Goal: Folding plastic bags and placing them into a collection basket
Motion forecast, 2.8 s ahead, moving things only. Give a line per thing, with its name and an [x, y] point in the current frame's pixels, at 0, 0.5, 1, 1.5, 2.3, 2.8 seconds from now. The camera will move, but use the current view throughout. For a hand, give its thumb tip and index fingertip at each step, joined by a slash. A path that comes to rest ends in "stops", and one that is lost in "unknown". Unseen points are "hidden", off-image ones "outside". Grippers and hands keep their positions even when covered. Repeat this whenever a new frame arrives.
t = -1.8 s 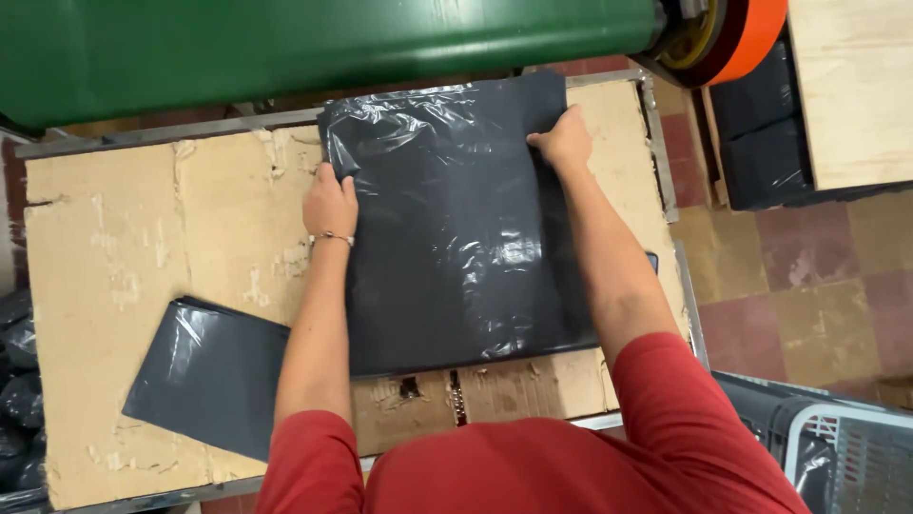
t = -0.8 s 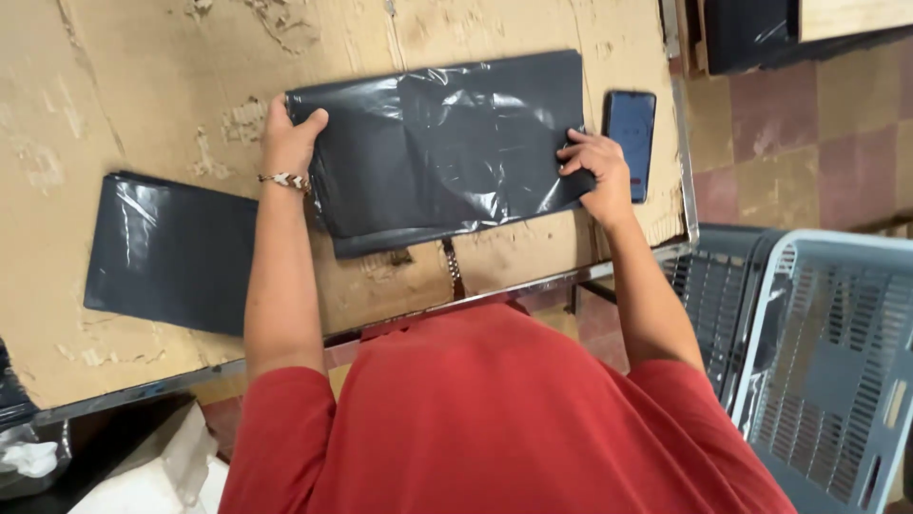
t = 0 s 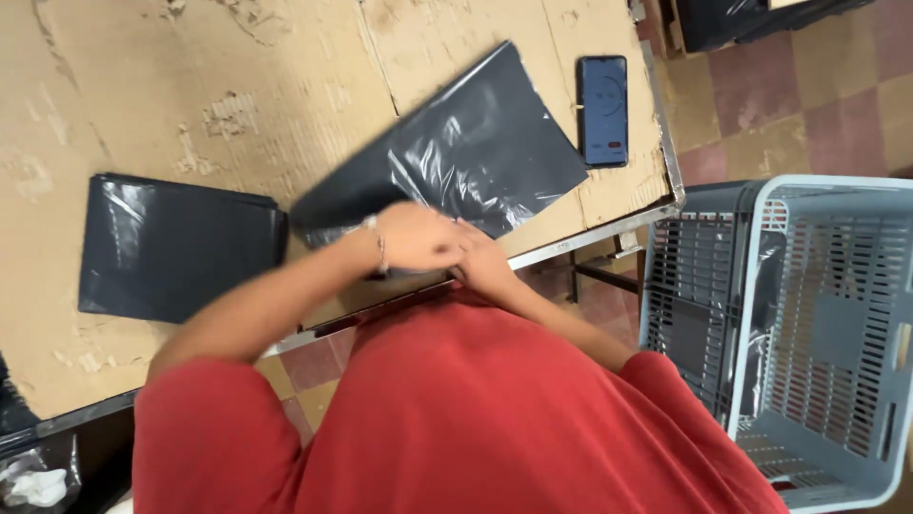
black plastic bag: [449, 164] [495, 171] [515, 190] [187, 243] [189, 250] [252, 335]
left hand: [458, 254]/[447, 242] [432, 152]/[418, 161] [473, 169]/[460, 158] [116, 253]/[72, 267] [161, 236]/[87, 219] [209, 328]/[209, 312]
right hand: [446, 263]/[438, 235] [534, 232]/[528, 234] [549, 229]/[548, 231] [282, 272]/[285, 255] [227, 348]/[191, 313] [282, 316]/[285, 255]

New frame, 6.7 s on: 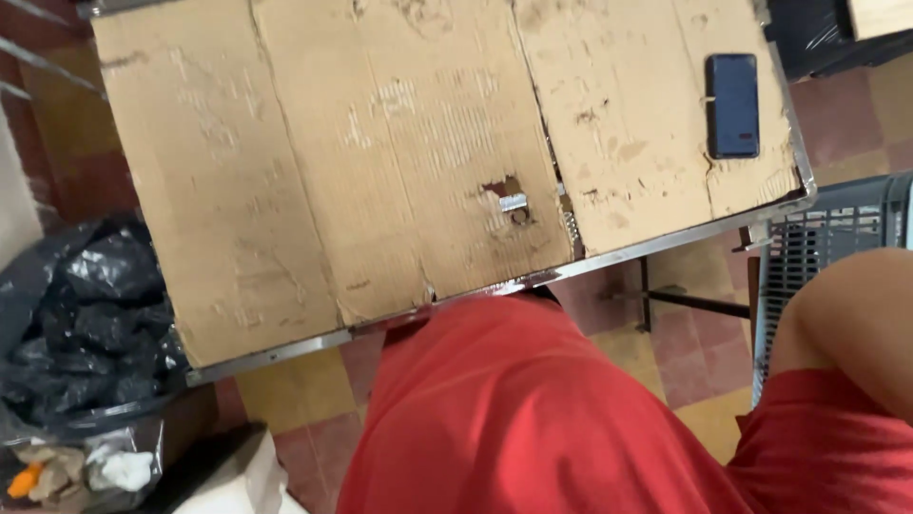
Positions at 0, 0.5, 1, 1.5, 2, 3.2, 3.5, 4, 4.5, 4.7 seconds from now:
black plastic bag: hidden hidden hidden outside [218, 4] [280, 127] [255, 120] [282, 280] [299, 112] [321, 119]

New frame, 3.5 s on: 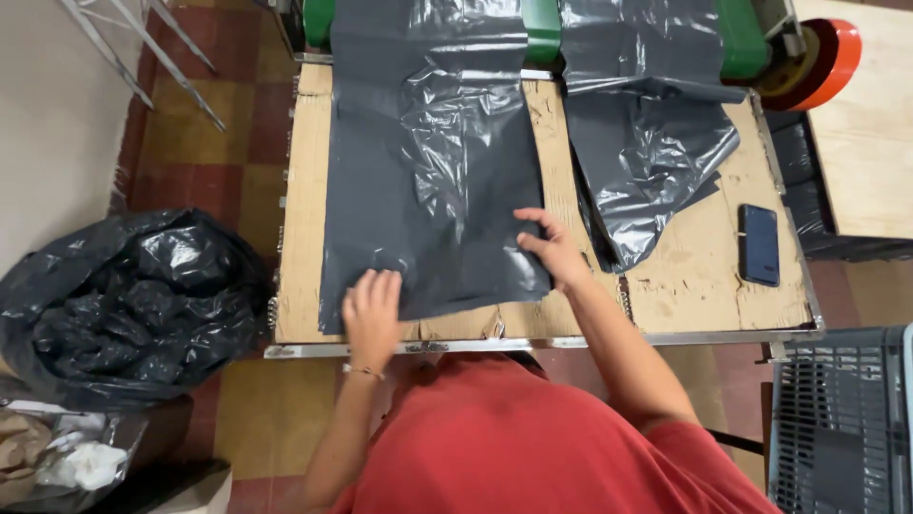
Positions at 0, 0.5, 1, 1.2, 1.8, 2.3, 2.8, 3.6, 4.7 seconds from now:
black plastic bag: [435, 157] [487, 253] [454, 158] [454, 172] [456, 164] [452, 168] [458, 218] [460, 212] [476, 242]
left hand: [406, 307]/[400, 277] [378, 436]/[382, 401] outside [349, 96]/[338, 92] [436, 135]/[422, 102] [393, 146]/[414, 157] [366, 174]/[347, 171] [403, 287]/[396, 281] [446, 217]/[436, 203]
right hand: [519, 238]/[519, 212] [712, 369]/[658, 334] [572, 87]/[567, 93] [537, 84]/[537, 101] [499, 83]/[524, 62] [511, 110]/[517, 94] [538, 266]/[533, 237] [452, 293]/[444, 249] [527, 198]/[537, 180]

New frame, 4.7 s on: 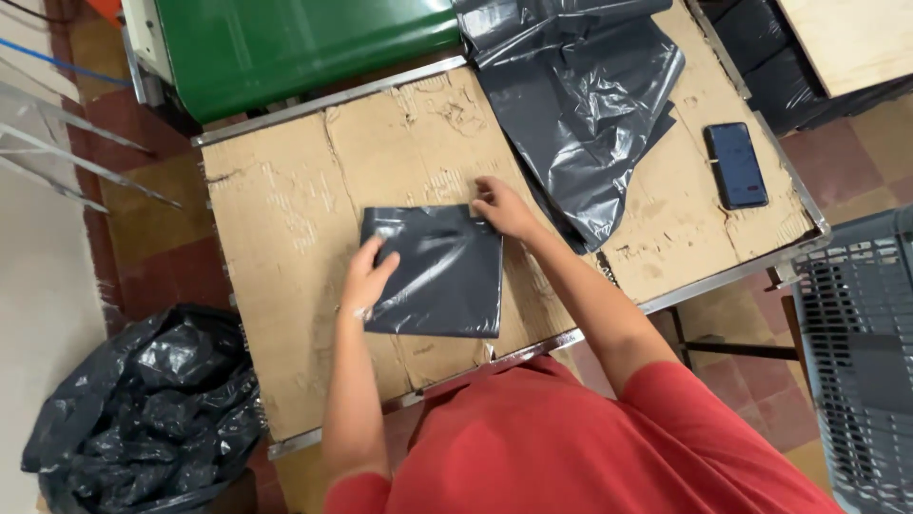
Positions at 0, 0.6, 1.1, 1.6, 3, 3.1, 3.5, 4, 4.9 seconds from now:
black plastic bag: [434, 271] [438, 281] [383, 268] stops
black plastic bag: [578, 93] [578, 93] [578, 93] [561, 54] [585, 209] [582, 223] [577, 232] [631, 246] [566, 159]
left hand: [393, 259]/[381, 245] [387, 248]/[362, 235] [470, 214]/[456, 219] [549, 182]/[528, 188] [499, 310]/[489, 303] [505, 314]/[489, 307] [521, 330]/[492, 316] [575, 380]/[585, 359] [480, 96]/[465, 99]
right hand: [471, 206]/[476, 182] [492, 264]/[494, 258] [721, 195]/[751, 177] [698, 96]/[729, 68] [742, 261]/[744, 241] [732, 268]/[727, 262] [691, 297]/[699, 295] [821, 309]/[818, 279] [641, 54]/[644, 57]

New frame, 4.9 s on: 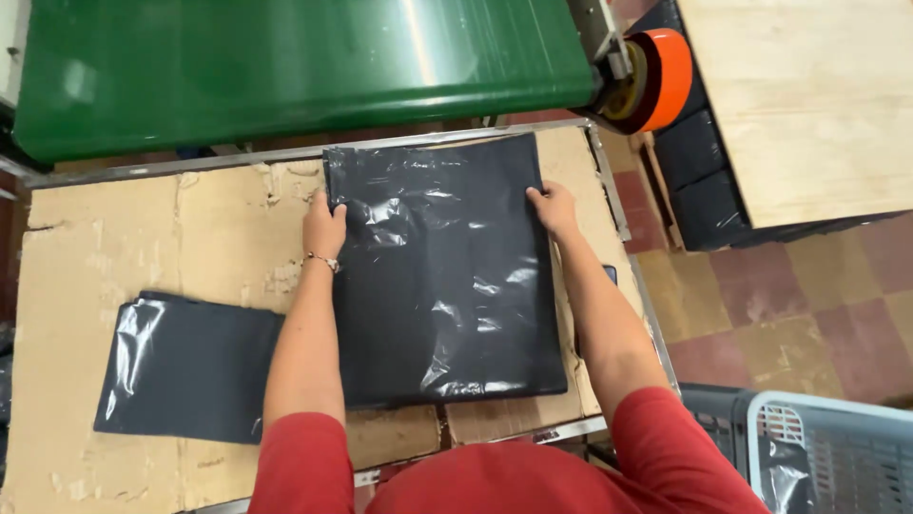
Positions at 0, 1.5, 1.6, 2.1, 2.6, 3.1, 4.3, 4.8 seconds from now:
black plastic bag: [445, 271] [438, 348] [428, 346] [432, 345] [440, 359] [492, 363] [200, 366] [184, 376]
left hand: [342, 205]/[329, 203] [376, 313]/[351, 288] [425, 334]/[415, 298] [387, 373]/[356, 327] [395, 454]/[382, 446] [430, 327]/[416, 339] [113, 380]/[92, 390] [168, 390]/[116, 364]
right hand: [527, 187]/[533, 189] [471, 398]/[482, 352] [422, 366]/[435, 316] [476, 330]/[495, 299] [419, 454]/[425, 403] [515, 419]/[510, 413] [254, 367]/[260, 360] [182, 476]/[173, 422]

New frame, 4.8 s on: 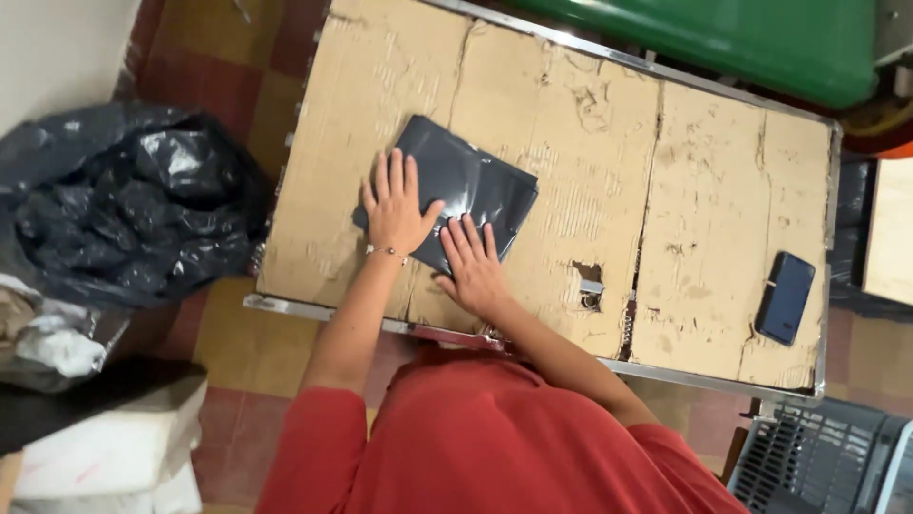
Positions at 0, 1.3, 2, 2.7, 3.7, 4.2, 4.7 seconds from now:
black plastic bag: [454, 193] [828, 500] outside hidden hidden hidden hidden
black plastic bag: hidden hidden [593, 74] [483, 7] [446, 133] [481, 161] [568, 266]
left hand: [439, 199]/[409, 157] [675, 354]/[678, 338] [594, 331]/[593, 321] [394, 296]/[393, 286] [462, 349]/[466, 343] [370, 289]/[375, 276] unknown
right hand: [432, 277]/[442, 228] outside outside [559, 87]/[557, 92] [523, 250]/[537, 241] [571, 235]/[575, 215] [703, 392]/[694, 388]

